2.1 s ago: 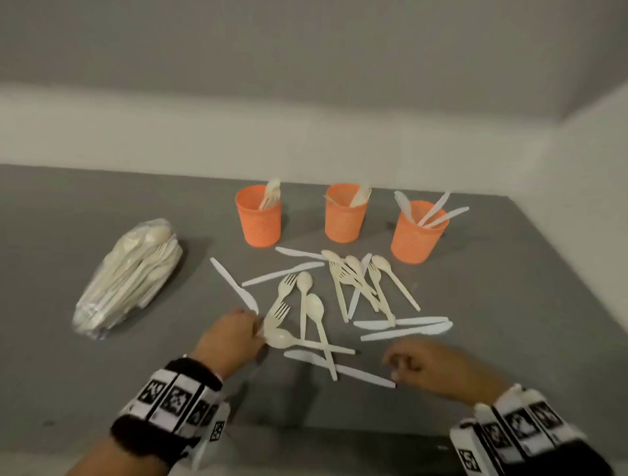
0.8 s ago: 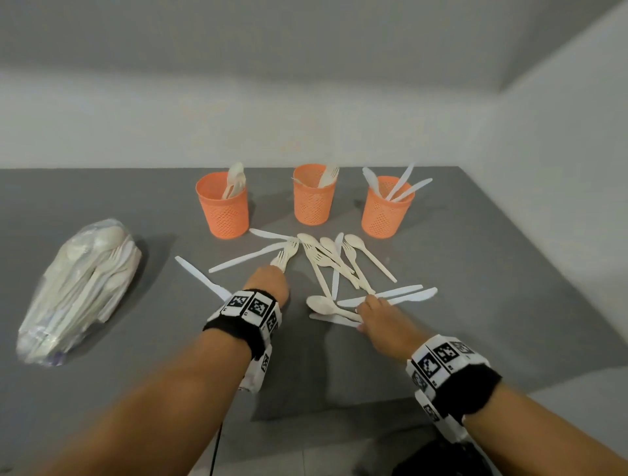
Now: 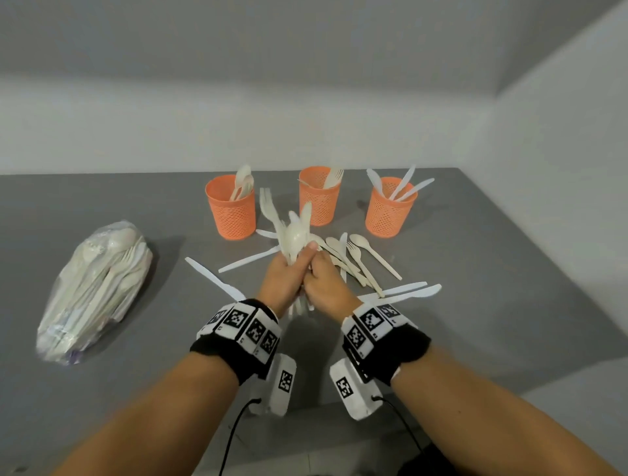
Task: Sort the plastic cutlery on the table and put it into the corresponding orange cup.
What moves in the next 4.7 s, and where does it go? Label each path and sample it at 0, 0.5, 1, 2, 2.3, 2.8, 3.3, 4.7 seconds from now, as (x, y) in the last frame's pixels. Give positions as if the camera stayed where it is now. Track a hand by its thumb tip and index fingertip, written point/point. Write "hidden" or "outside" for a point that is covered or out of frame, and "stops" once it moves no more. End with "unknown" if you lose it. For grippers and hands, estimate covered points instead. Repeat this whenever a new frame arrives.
small bunch of plastic forks and spoons: (292, 245) (286, 252) (298, 252) (275, 239) (285, 233) (305, 223) (326, 214) (320, 200)
white plastic knife: (392, 291) (376, 295) (365, 259) (292, 256) (316, 259) (342, 171) (357, 182) (388, 170)
white plastic knife: (407, 295) (397, 298) (369, 260) (298, 241) (357, 236) (345, 171) (371, 180) (400, 168)
left hand: (316, 243)/(322, 257) (300, 250)/(305, 262) (320, 253)/(316, 271) (300, 232)/(304, 235) (308, 226)/(303, 230) (320, 217)/(331, 222) (342, 202)/(352, 221) (335, 213)/(349, 211)
right hand: (301, 261)/(294, 255) (406, 299)/(389, 290) (381, 277)/(382, 278) (307, 251)/(293, 254) (325, 254)/(335, 250) (341, 199)/(339, 200) (337, 203)/(332, 207) (328, 185)/(326, 192)

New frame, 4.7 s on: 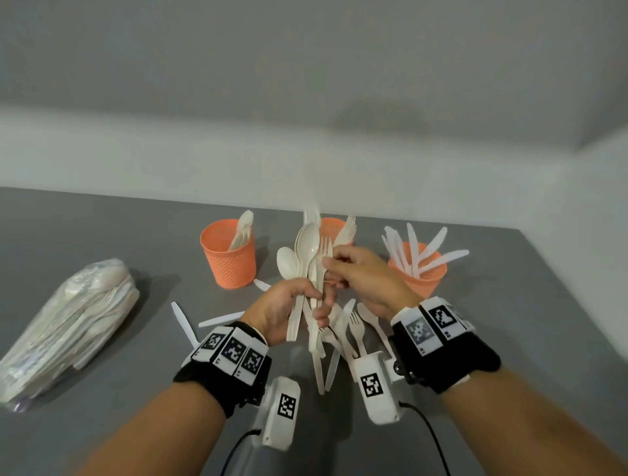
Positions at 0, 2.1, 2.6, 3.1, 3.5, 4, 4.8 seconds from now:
white plastic knife: (185, 325) (205, 352) (244, 318) (273, 326) (257, 315) (280, 306) (260, 268)
white plastic knife: (223, 319) (223, 319) (259, 310) (266, 316) (256, 313) (279, 304) (259, 269)
bunch of mixed plastic cutlery: (348, 339) (348, 339) (348, 339) (348, 339) (330, 331) (340, 337) (279, 277)
left hand: (322, 294)/(341, 295) (194, 302)/(198, 305) (216, 327)/(223, 325) (246, 328)/(254, 320) (240, 334)/(243, 326) (264, 328)/(267, 332) (280, 287)/(287, 279)

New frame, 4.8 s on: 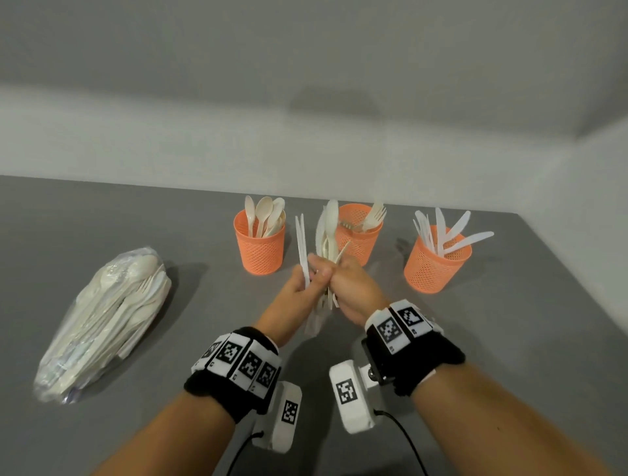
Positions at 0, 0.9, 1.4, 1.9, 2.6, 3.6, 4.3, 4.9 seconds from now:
white plastic knife: hidden (312, 279) (335, 262) (330, 225) (317, 194) (316, 225) (283, 258) hidden
bunch of mixed plastic cutlery: (327, 257) (278, 265) (291, 269) (306, 271) (304, 262) (292, 269) (270, 248) (282, 240)
left hand: (330, 267)/(332, 260) (307, 280)/(299, 281) (312, 295)/(323, 285) (325, 311)/(325, 303) (290, 275)/(287, 266) (311, 280)/(308, 240) (292, 243)/(294, 228) (299, 242)/(310, 231)
right hand: (307, 257)/(303, 256) (331, 296)/(330, 296) (329, 277)/(322, 276) (322, 230)/(318, 234) (315, 216)/(301, 214) (295, 248)/(302, 242) (285, 273)/(284, 275) (299, 257)/(296, 270)

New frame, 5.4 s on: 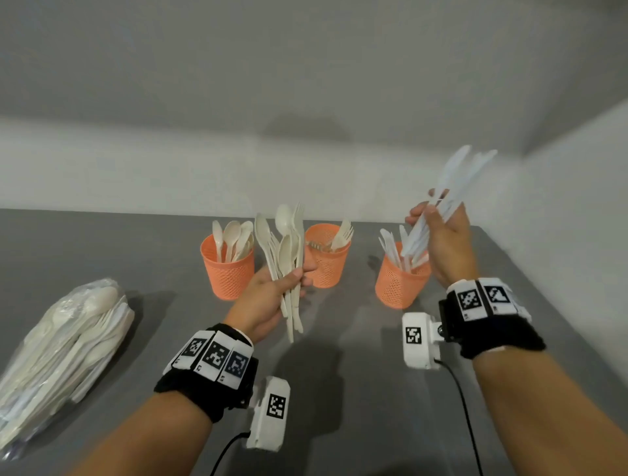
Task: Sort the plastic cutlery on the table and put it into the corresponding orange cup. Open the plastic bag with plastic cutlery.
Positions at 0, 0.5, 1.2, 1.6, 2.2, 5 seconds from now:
clear zip bag of cutlery: (63, 361) (63, 361) (63, 361) (63, 361) (63, 361) (94, 348)
bunch of mixed plastic cutlery: (285, 265) (294, 264) (277, 262) (285, 265) (264, 273) (231, 240)
bunch of white plastic knives: (444, 204) (394, 246) stops
bunch of cream plastic forks: hidden hidden (321, 235) (305, 245) (326, 212) (324, 238)
left hand: (301, 269)/(312, 260) (309, 268)/(316, 261) (296, 265)/(300, 261) (303, 279)/(301, 254) (278, 266)/(277, 256) (107, 372)/(88, 374)
right hand: (431, 205)/(430, 193) (398, 214)/(415, 196) (298, 230)/(298, 228) (282, 246)/(282, 258) (326, 188)/(316, 194) unknown

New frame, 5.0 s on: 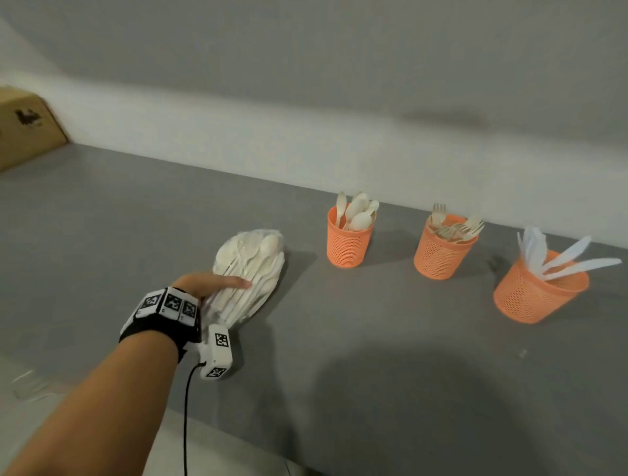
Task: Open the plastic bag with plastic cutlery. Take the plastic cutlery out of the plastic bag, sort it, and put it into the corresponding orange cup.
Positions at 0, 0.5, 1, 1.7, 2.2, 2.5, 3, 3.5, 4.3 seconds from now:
clear zip bag of cutlery: (245, 275) (379, 319) (413, 356) (433, 340) (413, 322) (421, 330) (422, 335) (414, 331) (412, 327)
left hand: (254, 294)/(237, 293) (384, 336)/(360, 315) (378, 315)/(374, 337) (401, 300)/(412, 313) (356, 273)/(361, 256) (405, 266)/(402, 257) (353, 265)/(365, 270) (361, 321)/(374, 299) (370, 329)/(388, 273)

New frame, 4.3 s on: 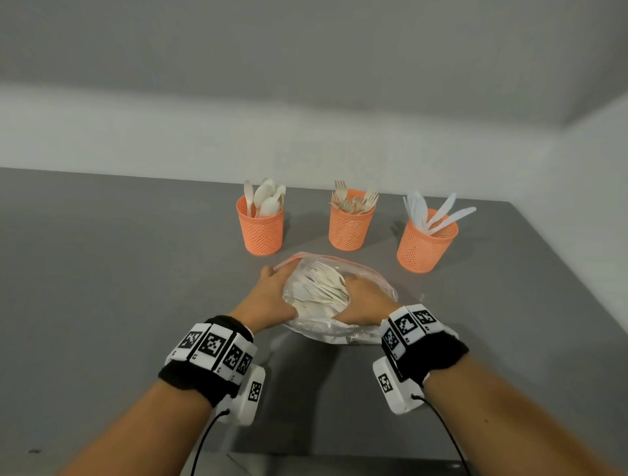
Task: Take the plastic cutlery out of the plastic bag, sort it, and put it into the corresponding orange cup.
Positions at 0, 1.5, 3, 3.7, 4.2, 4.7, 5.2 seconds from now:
large handful of mixed plastic cutlery: (322, 288) (346, 239) (274, 236) (255, 224) (245, 222) (242, 193) (317, 203)
few white plastic knives: hidden hidden (299, 229) (270, 250) (293, 256) (360, 223) (465, 166)
left hand: (291, 309)/(301, 254) (299, 297)/(294, 260) (290, 218)/(290, 216) (278, 217)/(278, 209) (269, 214)/(268, 198) (268, 185)/(266, 183) (335, 203)/(337, 195)
right hand: (327, 321)/(333, 281) (328, 263)/(330, 246) (322, 238)/(316, 247) (291, 269)/(290, 254) (301, 274)/(304, 275) (368, 248)/(356, 244) (443, 192)/(442, 187)

